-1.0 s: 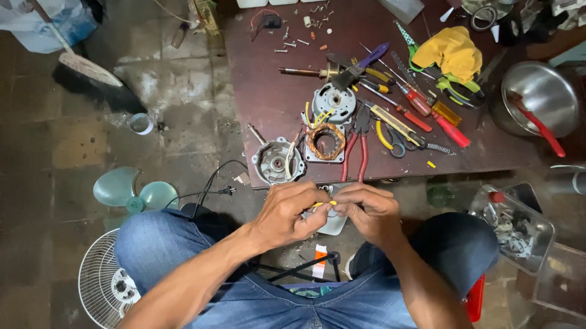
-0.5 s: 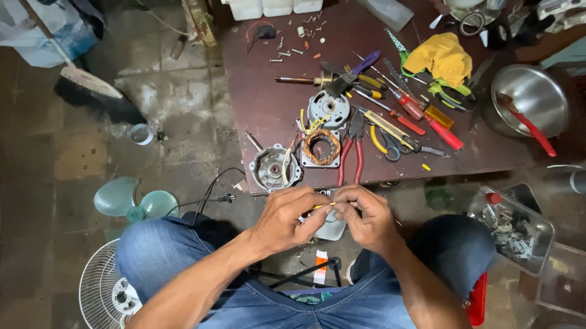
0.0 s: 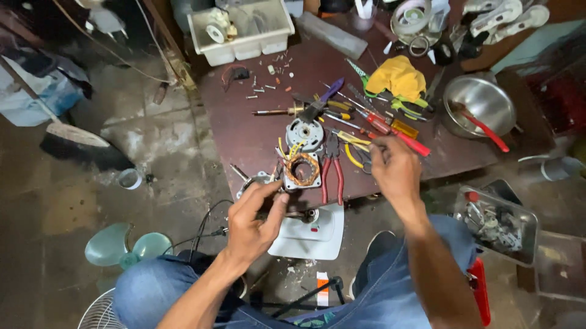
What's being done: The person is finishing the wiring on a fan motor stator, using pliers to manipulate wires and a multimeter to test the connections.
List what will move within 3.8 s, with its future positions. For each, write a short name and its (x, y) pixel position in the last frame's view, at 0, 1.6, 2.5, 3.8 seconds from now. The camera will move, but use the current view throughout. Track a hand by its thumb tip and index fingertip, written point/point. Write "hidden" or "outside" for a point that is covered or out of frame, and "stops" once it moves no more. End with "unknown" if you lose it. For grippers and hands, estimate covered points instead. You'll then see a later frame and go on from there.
grey multimeter: hidden hidden (210, 177) (225, 132)
red and black test leads: hidden hidden (237, 238) (265, 246)
left hand: (284, 196)/(283, 184) (183, 154)/(182, 148) (174, 173)/(188, 166) (201, 122)/(204, 118)

